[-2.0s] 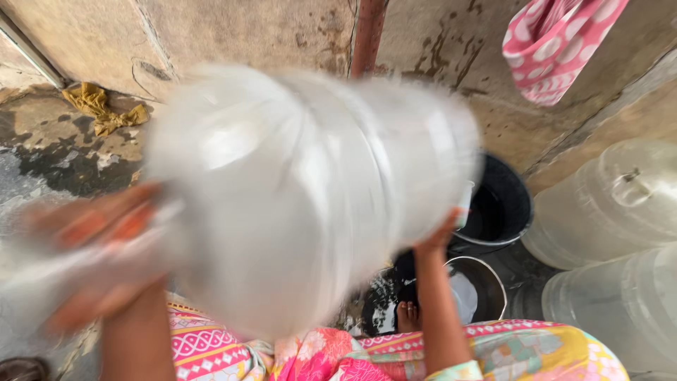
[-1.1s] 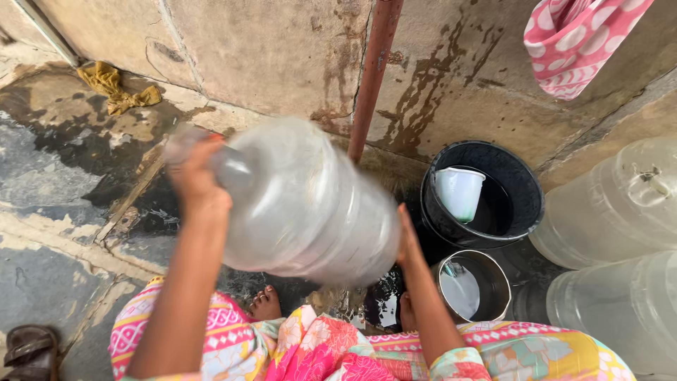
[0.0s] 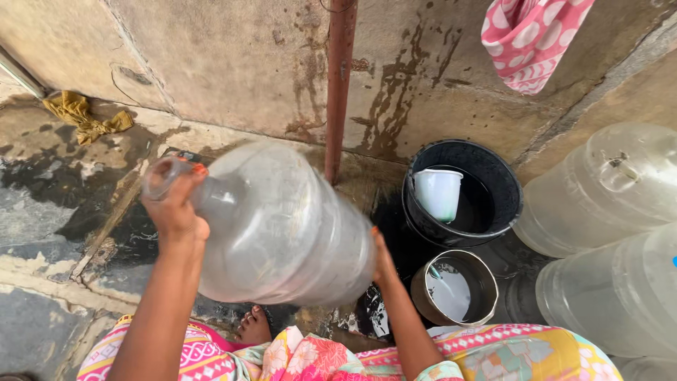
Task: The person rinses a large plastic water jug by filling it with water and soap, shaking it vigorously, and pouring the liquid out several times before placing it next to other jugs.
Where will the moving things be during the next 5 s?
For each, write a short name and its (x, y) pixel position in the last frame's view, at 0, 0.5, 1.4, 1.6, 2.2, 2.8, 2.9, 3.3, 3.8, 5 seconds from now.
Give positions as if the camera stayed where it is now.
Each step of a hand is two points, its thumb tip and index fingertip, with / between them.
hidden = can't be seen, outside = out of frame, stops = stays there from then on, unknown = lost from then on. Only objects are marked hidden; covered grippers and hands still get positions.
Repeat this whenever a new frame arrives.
large clear plastic water jug: (281, 228) (280, 224) (341, 120) (343, 204) (385, 111) (363, 179) (353, 126) (360, 116) (346, 163) (372, 96)
left hand: (182, 171)/(156, 152) (198, 166)/(184, 152) (193, 191)/(217, 197) (199, 206)/(211, 222) (143, 155)/(163, 142) (223, 203)/(233, 212) (210, 190)/(226, 192) (198, 179)/(217, 179) (167, 161)/(184, 171) (130, 129)/(151, 130)
right hand: (383, 221)/(368, 215) (382, 221)/(377, 218) (506, 135)/(503, 86) (431, 161)/(451, 167) (581, 139)/(553, 98) (455, 140)/(483, 132) (487, 144)/(508, 95) (550, 131)/(520, 102) (466, 152)/(475, 150) (587, 129)/(549, 97)

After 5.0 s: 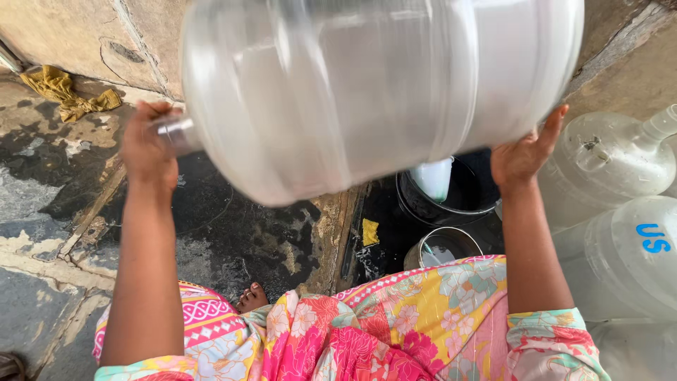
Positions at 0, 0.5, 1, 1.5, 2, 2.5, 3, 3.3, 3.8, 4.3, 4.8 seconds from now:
large clear plastic water jug: (370, 85) (344, 185) (399, 72) (360, 187) (405, 79) (358, 195) (403, 73) (374, 100) (355, 137) (385, 101) (346, 146)
left hand: (141, 108)/(160, 111) (206, 155)/(212, 171) (146, 101)/(166, 103) (219, 168)/(227, 185) (157, 93)/(171, 99) (221, 179)/(228, 197) (162, 99)/(179, 103) (177, 123)/(195, 132) (213, 172)/(223, 175) (208, 152)/(227, 150) (175, 132)/(185, 136)
right hand: (560, 121)/(528, 93) (441, 146)/(446, 155) (542, 115)/(529, 92) (455, 144)/(459, 157) (558, 115)/(554, 82) (443, 152)/(460, 162) (568, 123)/(537, 102) (524, 121)/(499, 107) (462, 135)/(484, 116) (545, 124)/(536, 99) (451, 141)/(459, 141)

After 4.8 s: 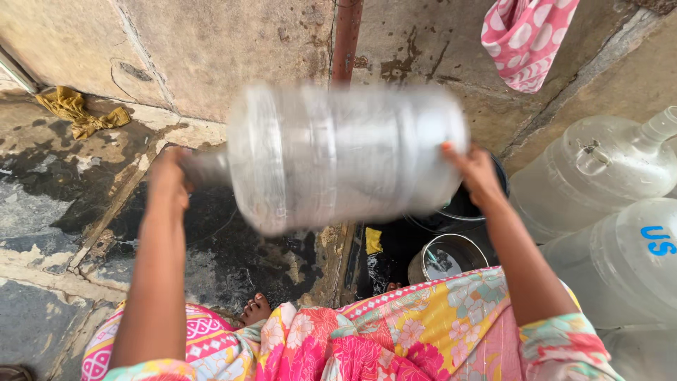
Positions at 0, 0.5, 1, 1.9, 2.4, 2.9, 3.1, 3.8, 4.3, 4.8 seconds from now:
large clear plastic water jug: (344, 157) (382, 97) (335, 165) (345, 200) (383, 97) (295, 184) (287, 200) (271, 166) (320, 68) (302, 166)
left hand: (177, 149)/(186, 151) (140, 125)/(164, 126) (165, 143)/(178, 149) (208, 167)/(211, 179) (136, 119)/(146, 111) (220, 120)/(215, 118) (298, 129)/(290, 125) (156, 122)/(158, 114) (175, 131)/(134, 86) (225, 127)/(178, 117)
right hand: (448, 149)/(457, 148) (530, 132)/(512, 113) (443, 150)/(446, 146) (427, 156)/(442, 167) (541, 123)/(509, 100) (417, 189)/(391, 212) (398, 195)/(383, 205) (248, 93)/(278, 49) (501, 96)/(494, 92) (448, 182)/(443, 189)

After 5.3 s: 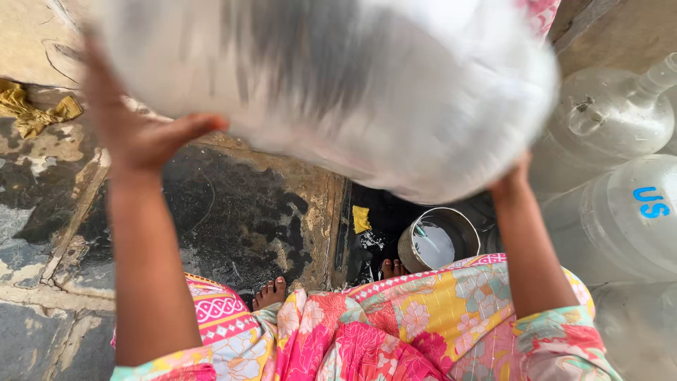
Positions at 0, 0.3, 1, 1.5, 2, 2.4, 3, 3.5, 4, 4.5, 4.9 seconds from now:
large clear plastic water jug: (338, 74) (306, 187) (286, 87) (271, 28) (315, 177) (285, 47) (310, 194) (322, 67) (307, 150) (312, 63) (344, 135)
left hand: (215, 118)/(108, 32) (242, 131)/(190, 138) (170, 94)/(141, 71) (80, 70)/(86, 37) (249, 109)/(204, 118) (109, 108)/(72, 18) (239, 122)/(198, 133) (170, 116)/(104, 29) (219, 106)/(181, 108) (177, 89)/(126, 40) (246, 87)/(217, 100)
right hand: (504, 115)/(477, 119) (438, 172)/(430, 180) (447, 158)/(429, 171) (498, 123)/(474, 106) (439, 184)/(428, 212) (525, 115)/(497, 103) (439, 181)/(430, 202) (552, 104)/(523, 99) (456, 159)/(448, 162) (508, 107)/(486, 112) (496, 142)/(486, 146)

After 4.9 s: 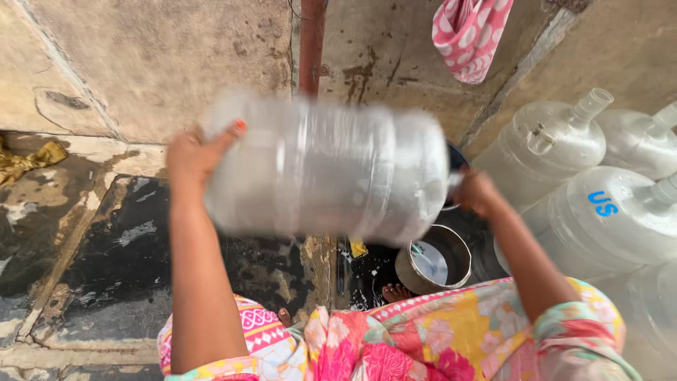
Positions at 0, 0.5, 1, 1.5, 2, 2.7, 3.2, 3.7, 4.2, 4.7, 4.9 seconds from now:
large clear plastic water jug: (328, 169) (320, 114) (302, 101) (299, 150) (306, 82) (301, 179) (312, 100) (306, 100) (324, 135) (316, 177) (321, 103)
left hand: (237, 129)/(208, 141) (246, 118)/(200, 89) (196, 127)/(176, 107) (231, 128)/(187, 124) (177, 124)/(143, 78) (220, 141)/(189, 152) (226, 130)/(164, 80) (196, 100)/(180, 95) (274, 119)/(228, 98) (274, 125)/(234, 124) (234, 106)/(218, 76)
right hand: (463, 170)/(455, 174) (484, 165)/(464, 163) (490, 160)/(474, 157) (429, 196)/(418, 206) (479, 151)/(461, 145) (440, 185)/(429, 194) (483, 157)/(459, 159) (477, 149)/(463, 157) (464, 189)/(446, 186) (428, 214)/(411, 226) (475, 172)/(458, 169)

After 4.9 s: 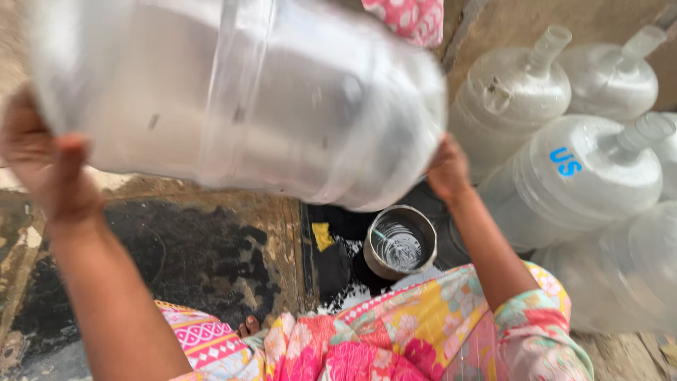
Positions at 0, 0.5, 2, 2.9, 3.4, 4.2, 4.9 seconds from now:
large clear plastic water jug: (245, 97) (277, 164) (297, 83) (278, 78) (288, 203) (294, 216) (270, 129)
left hand: (102, 135)/(86, 95) (190, 142)/(145, 144) (93, 221)/(65, 127) (107, 194)/(24, 100) (195, 163)/(160, 183) (207, 172)/(168, 191) (162, 146)/(109, 132)
right hand: (442, 139)/(425, 137) (416, 166)/(407, 184) (487, 94)/(459, 94) (482, 103)/(454, 108) (425, 158)/(420, 184) (425, 160)/(425, 190) (445, 138)/(429, 151)

